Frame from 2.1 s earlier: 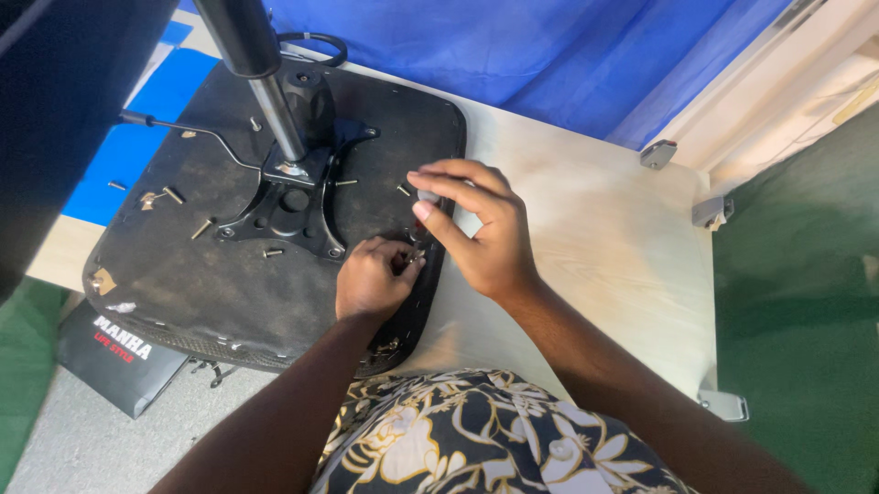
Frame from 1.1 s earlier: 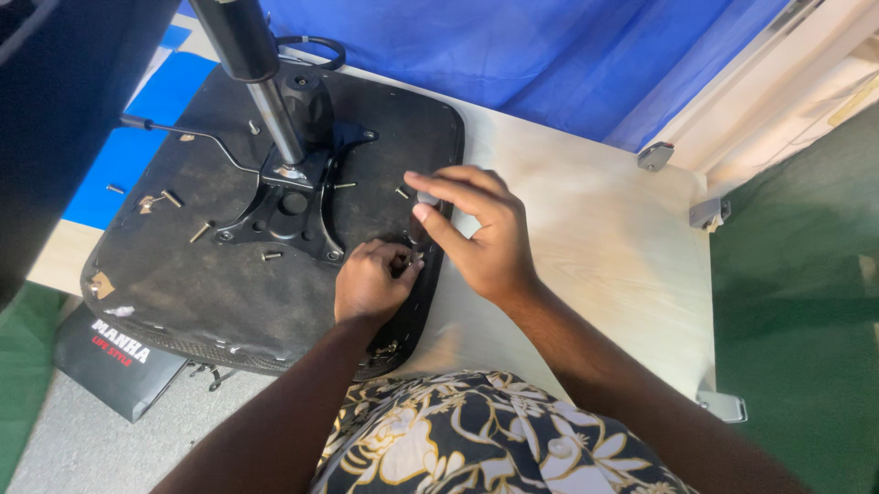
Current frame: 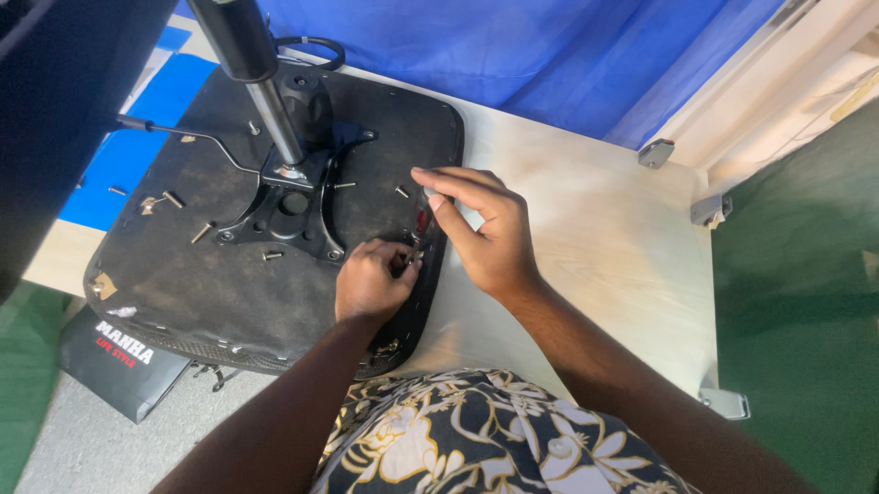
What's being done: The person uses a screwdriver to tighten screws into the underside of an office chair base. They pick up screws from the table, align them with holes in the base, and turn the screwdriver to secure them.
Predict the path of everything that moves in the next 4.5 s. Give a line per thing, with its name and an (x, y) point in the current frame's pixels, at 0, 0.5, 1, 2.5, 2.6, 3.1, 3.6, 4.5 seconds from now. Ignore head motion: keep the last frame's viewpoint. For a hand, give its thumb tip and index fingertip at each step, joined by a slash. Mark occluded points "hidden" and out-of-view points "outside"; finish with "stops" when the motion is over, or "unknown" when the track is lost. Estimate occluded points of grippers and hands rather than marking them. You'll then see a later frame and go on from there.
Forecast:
right hand: (430, 196)/(417, 170) (433, 203)/(422, 176) (418, 212)/(416, 176) (428, 205)/(416, 169) (432, 199)/(415, 167) (424, 210)/(418, 182) (428, 204)/(415, 175) (423, 199)/(413, 166)

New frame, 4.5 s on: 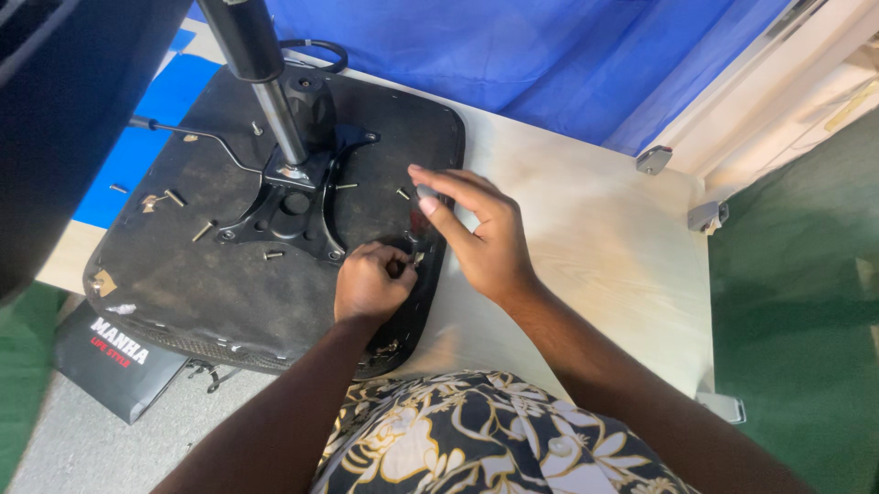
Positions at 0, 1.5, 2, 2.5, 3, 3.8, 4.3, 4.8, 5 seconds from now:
red-handled screwdriver: (419, 221) (423, 226) (420, 227) (422, 228) (425, 232) (444, 175) (417, 184) (446, 182) (444, 183)
silver screw: (402, 193) (402, 193) (402, 193) (402, 193) (402, 193) (402, 193) (413, 191) (421, 189) (424, 189)
left hand: (410, 270)/(405, 262) (410, 270)/(405, 264) (410, 270)/(405, 264) (410, 271)/(405, 266) (414, 271)/(407, 265) (419, 269)/(415, 264) (422, 267)/(416, 266) (410, 209)/(405, 198) (418, 206)/(416, 195)
right hand: (423, 202)/(414, 170) (415, 213)/(413, 183) (424, 207)/(420, 185) (419, 200)/(399, 176) (410, 215)/(408, 179) (417, 174)/(430, 172) (402, 194)/(418, 188) (433, 192)/(435, 190) (433, 194)/(436, 193)

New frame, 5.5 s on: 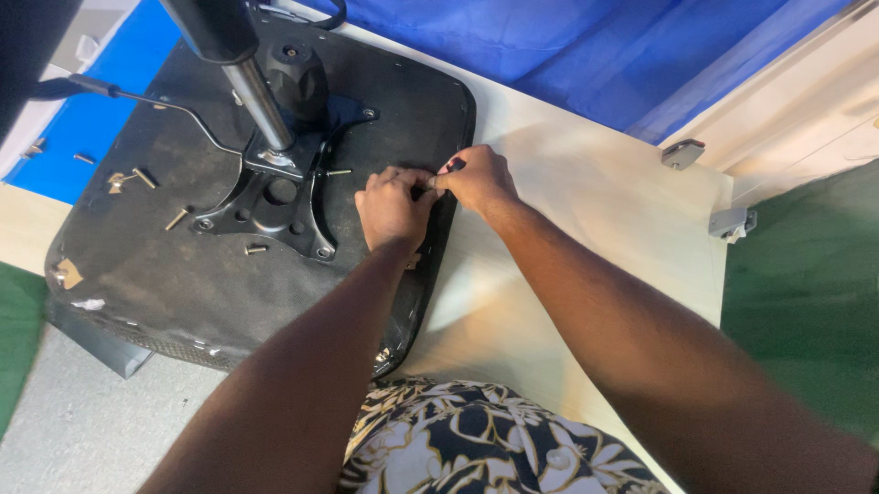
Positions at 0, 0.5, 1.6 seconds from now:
red-handled screwdriver: (455, 165) (483, 122) (472, 136)
right hand: (435, 182)/(444, 181) (493, 82)/(495, 57) (486, 105)/(480, 52)

